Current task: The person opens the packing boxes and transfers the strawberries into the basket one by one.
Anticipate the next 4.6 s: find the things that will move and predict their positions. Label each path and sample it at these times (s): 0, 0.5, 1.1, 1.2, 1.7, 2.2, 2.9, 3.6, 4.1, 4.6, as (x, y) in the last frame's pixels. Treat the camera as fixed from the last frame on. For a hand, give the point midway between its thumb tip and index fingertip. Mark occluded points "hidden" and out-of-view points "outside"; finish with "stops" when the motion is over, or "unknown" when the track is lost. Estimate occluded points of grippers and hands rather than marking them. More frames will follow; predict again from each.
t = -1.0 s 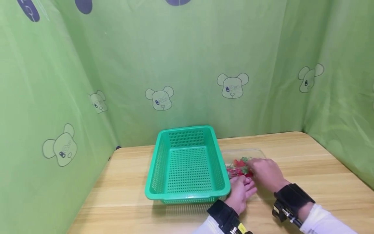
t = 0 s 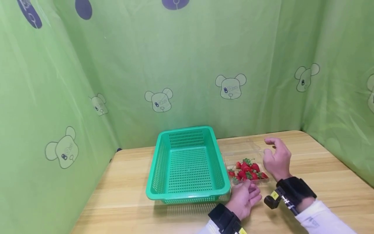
small strawberry with leafy stem: hidden hidden hidden hidden (246, 167) (246, 167) (247, 165) (246, 161) (242, 160) (236, 160)
left hand: (260, 182) (263, 203) (188, 166) (176, 165) (164, 171) stops
right hand: (275, 144) (261, 152) (254, 163) (253, 164) (252, 169) (252, 168) (252, 165) (249, 160) (246, 157) (240, 157)

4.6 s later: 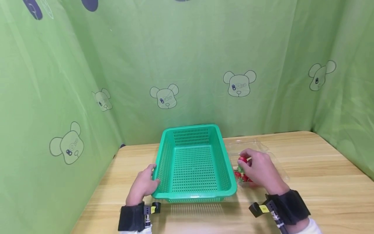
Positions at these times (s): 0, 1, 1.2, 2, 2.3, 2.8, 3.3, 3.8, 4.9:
small strawberry with leafy stem: (243, 161) (225, 165) (222, 175) (201, 178) stops
right hand: (247, 158) (231, 165) (230, 164) (246, 157) (251, 159) (258, 162) (263, 173) (264, 177) (262, 175)

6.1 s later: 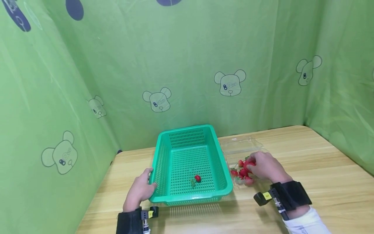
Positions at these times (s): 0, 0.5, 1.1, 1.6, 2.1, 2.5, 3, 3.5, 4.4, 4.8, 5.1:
large red strawberry: (250, 164) (248, 164) (244, 163) (238, 161) (228, 161) (221, 164) (218, 169) (172, 184) stops
right hand: (255, 165) (253, 163) (249, 161) (243, 160) (233, 160) (227, 163) (224, 168) (223, 170) (236, 159) (244, 156) (248, 156)

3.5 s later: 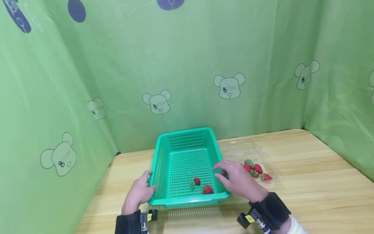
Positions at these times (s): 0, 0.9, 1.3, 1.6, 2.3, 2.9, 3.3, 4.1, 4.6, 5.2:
right hand: (222, 172) (235, 162) (243, 158) (247, 159) (248, 166) (248, 171) (247, 173) (249, 175) (248, 172) (248, 168)

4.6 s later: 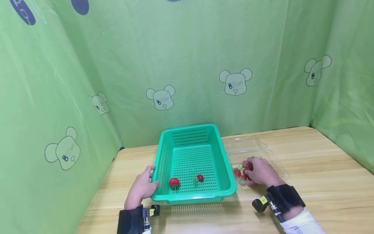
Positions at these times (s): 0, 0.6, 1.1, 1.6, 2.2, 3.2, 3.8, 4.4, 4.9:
conical red strawberry: (248, 169) (248, 168) (249, 166) (249, 165) (247, 163) (241, 161) (238, 160) (230, 164) (226, 165)
right hand: (253, 170) (253, 166) (252, 165) (252, 162) (251, 160) (246, 158) (244, 158) (237, 163) (232, 165)

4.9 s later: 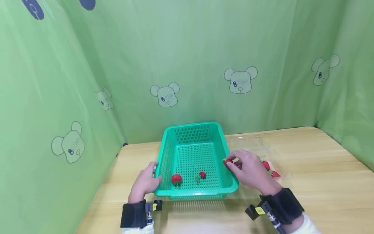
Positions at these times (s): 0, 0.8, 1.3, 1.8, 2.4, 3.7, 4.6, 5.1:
conical red strawberry: (228, 163) (227, 164) (188, 189) stops
red strawberry: (266, 166) (266, 166) (266, 166) hidden hidden hidden (251, 173) (248, 172)
right hand: (235, 163) (233, 162) (236, 160) (246, 158) (258, 172) (257, 172) (258, 167) (254, 172)

